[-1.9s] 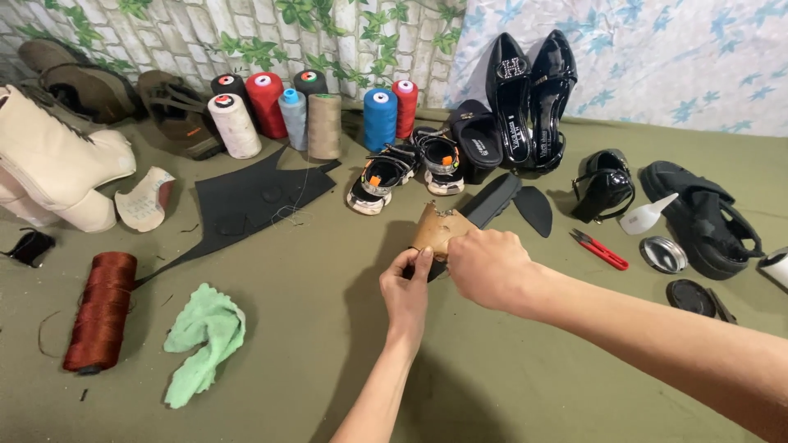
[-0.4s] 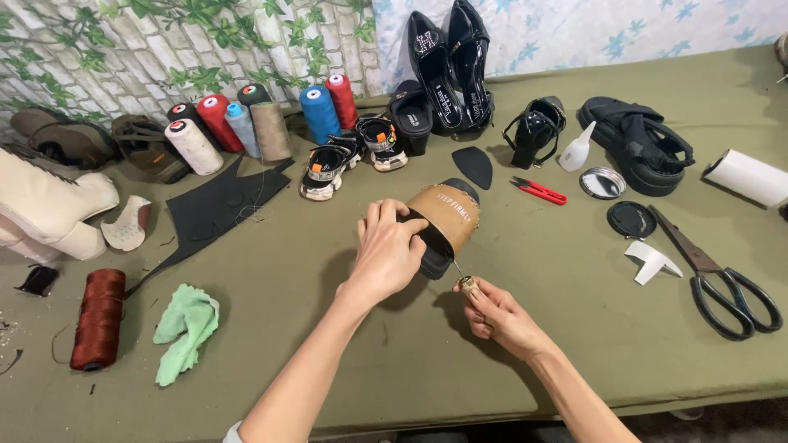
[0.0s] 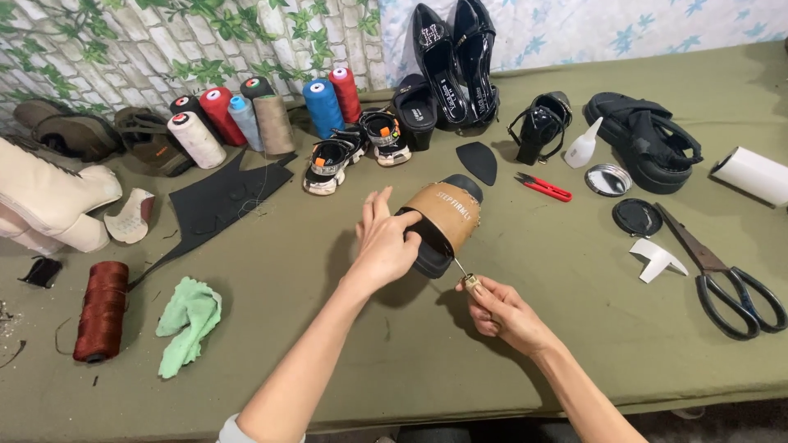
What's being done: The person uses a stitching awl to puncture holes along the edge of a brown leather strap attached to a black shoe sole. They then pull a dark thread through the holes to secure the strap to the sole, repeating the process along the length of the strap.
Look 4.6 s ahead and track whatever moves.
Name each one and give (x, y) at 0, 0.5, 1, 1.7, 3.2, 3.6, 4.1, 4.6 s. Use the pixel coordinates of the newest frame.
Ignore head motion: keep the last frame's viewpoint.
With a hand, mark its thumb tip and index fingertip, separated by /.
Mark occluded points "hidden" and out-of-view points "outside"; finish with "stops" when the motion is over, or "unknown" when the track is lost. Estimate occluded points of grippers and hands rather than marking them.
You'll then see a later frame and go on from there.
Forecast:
left hand: (412, 237)/(421, 224) (423, 240)/(429, 234) (429, 248)/(428, 239) (428, 242)/(422, 231) (427, 245)/(422, 234) (428, 250)/(425, 245) stops

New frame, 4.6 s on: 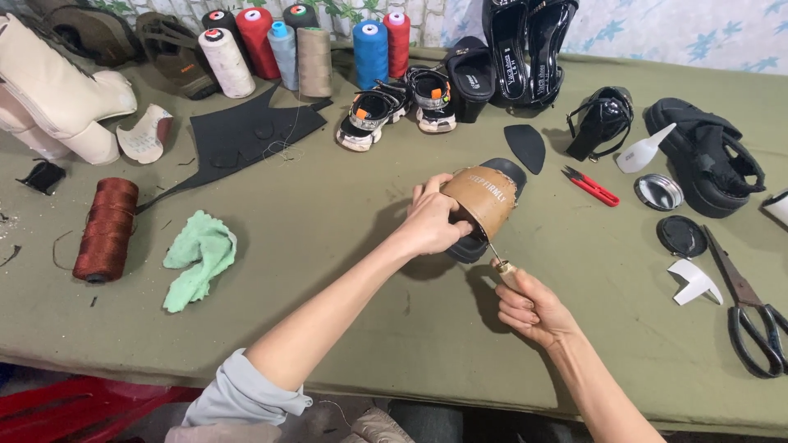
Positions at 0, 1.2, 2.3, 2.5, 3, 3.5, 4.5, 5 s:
left hand: (467, 228)/(465, 225) (463, 232)/(457, 226) (461, 239)/(454, 223) (458, 236)/(462, 224) (425, 223)/(433, 216) (451, 241)/(457, 243) (450, 246)/(443, 251) (450, 234)/(451, 232)
right hand: (517, 270)/(498, 275) (504, 275)/(495, 272) stops

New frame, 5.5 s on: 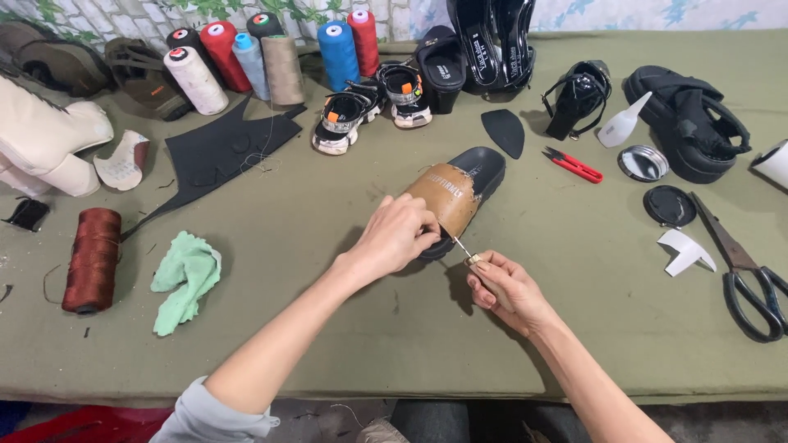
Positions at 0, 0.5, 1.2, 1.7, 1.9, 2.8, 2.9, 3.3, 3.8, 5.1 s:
black slide sandal with brown leather strap: (448, 199) (444, 202) (448, 198) (452, 172) (451, 157) (447, 149) (447, 147) (447, 149) (449, 147) (439, 155)
wooden-handled stitching awl: (478, 265) (477, 264) (482, 261) (475, 235) (467, 218) (461, 214) (460, 212) (460, 211) (467, 211) (467, 214)
strand of dark stitching thread: hidden (418, 238) hidden hidden hidden hidden hidden hidden hidden (405, 163)
left hand: (433, 237)/(430, 240) (387, 240)/(379, 248) (430, 224)/(435, 217) (433, 197)/(430, 189) (426, 180)/(431, 176) (417, 172)/(422, 175) (422, 175)/(424, 175) (426, 178)/(422, 180) (425, 169)/(423, 174) (376, 133)/(371, 154)
right hand: (480, 264)/(475, 266) (480, 264)/(476, 266) (487, 259)/(478, 261) (477, 231)/(471, 234) (466, 215)/(461, 216) (466, 213)/(452, 209) (467, 213)/(453, 207) (464, 211)/(450, 209) (474, 210)/(460, 209) (475, 211)/(458, 214)

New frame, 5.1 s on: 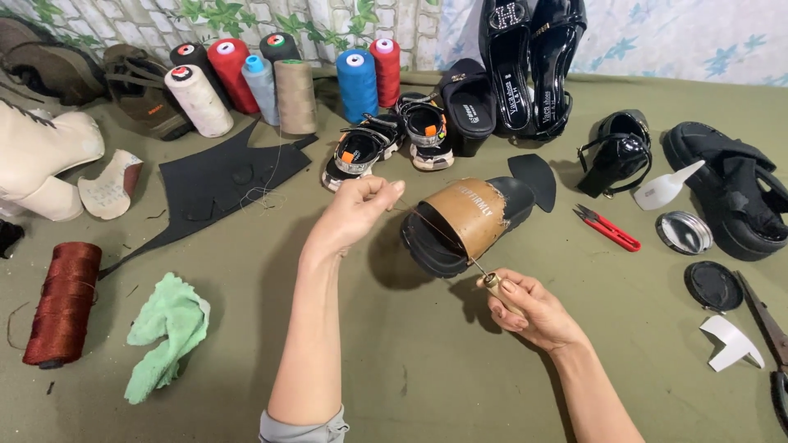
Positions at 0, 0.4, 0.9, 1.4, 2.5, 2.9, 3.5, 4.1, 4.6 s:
wooden-handled stitching awl: (494, 284) (496, 285) (498, 284) (493, 285) (495, 283) (494, 282) (492, 280) (484, 282) (472, 289)
strand of dark stitching thread: (431, 226) (406, 202) hidden hidden hidden hidden hidden hidden (379, 226)
left hand: (400, 191)/(392, 213) (358, 148)/(361, 180) (390, 194)/(393, 196) (438, 254)/(445, 249) (451, 234)/(450, 240) (452, 233)/(449, 237) (444, 240)/(444, 243) (437, 240)/(437, 245) (423, 252)/(422, 252)
right hand: (504, 283)/(483, 281) (507, 281)/(486, 282) (507, 281)/(491, 285) (502, 282)/(488, 286) (504, 281)/(486, 283) (502, 282)/(487, 284) (502, 281)/(482, 275) (493, 281)/(477, 277) (464, 294)/(463, 284)

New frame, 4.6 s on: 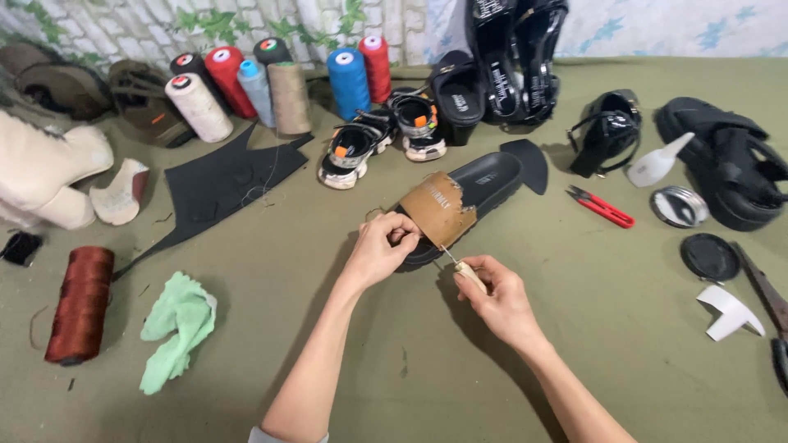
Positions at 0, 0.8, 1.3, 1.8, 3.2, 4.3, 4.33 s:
black slide sandal with brown leather strap: (453, 204) (458, 205) (457, 206) (456, 208) (454, 170) (439, 180) (438, 180)
wooden-handled stitching awl: (467, 272) (455, 276) (452, 283) (448, 284) (454, 247) (442, 252) (441, 252)
strand of dark stitching thread: (373, 215) (382, 215) (380, 214) (398, 214) (397, 179) (385, 187) (384, 187)
left hand: (416, 239)/(416, 239) (430, 229)/(416, 238) (425, 227)/(410, 237) (425, 224)/(412, 235) (420, 185)/(407, 196) (405, 195)/(397, 206) (405, 194)/(397, 205)
right hand: (458, 277)/(457, 267) (449, 287)/(453, 275) (448, 293)/(450, 287) (447, 301)/(452, 284) (458, 257)/(444, 247) (443, 258)/(426, 258) (443, 258)/(426, 257)

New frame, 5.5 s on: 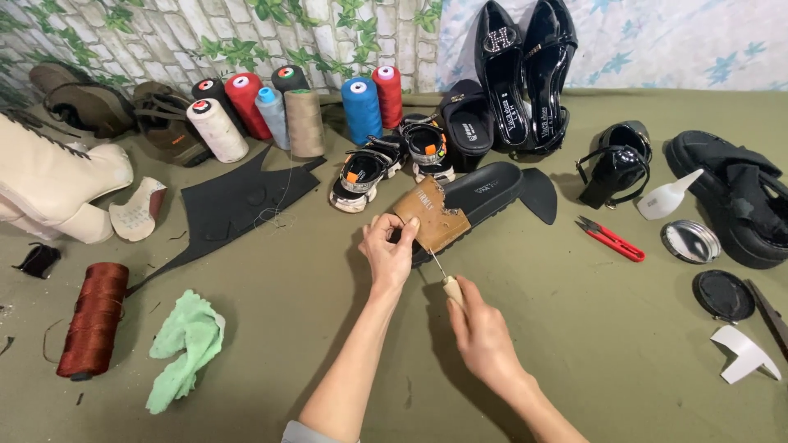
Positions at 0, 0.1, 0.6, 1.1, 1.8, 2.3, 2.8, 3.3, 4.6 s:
black slide sandal with brown leather strap: (448, 208) (448, 207) (425, 193) (448, 224) (478, 232) (488, 234) (523, 230) (530, 233) (488, 235)
wooden-handled stitching awl: (452, 288) (451, 287) (515, 307) (523, 277) (496, 255) (499, 261) (534, 260) (542, 259) (516, 255)
strand of dark stitching thread: (393, 215) (392, 215) (387, 220) (381, 226) (414, 250) (390, 249) (386, 236) (378, 235) (450, 292)
left hand: (415, 223)/(407, 235) (414, 222)/(406, 233) (372, 199)/(371, 210) (424, 241)/(416, 255) (398, 242)/(404, 232) (361, 229)/(362, 216) (321, 222)/(321, 208) (280, 219)/(281, 208) (451, 273)/(445, 263)
right hand: (452, 305)/(454, 286) (455, 293)/(437, 292) (513, 318)/(502, 301) (505, 280)/(499, 259) (477, 252)/(482, 252) (481, 257)/(486, 259) (514, 251)/(516, 257) (524, 250)/(525, 254) (494, 253)/(494, 241)

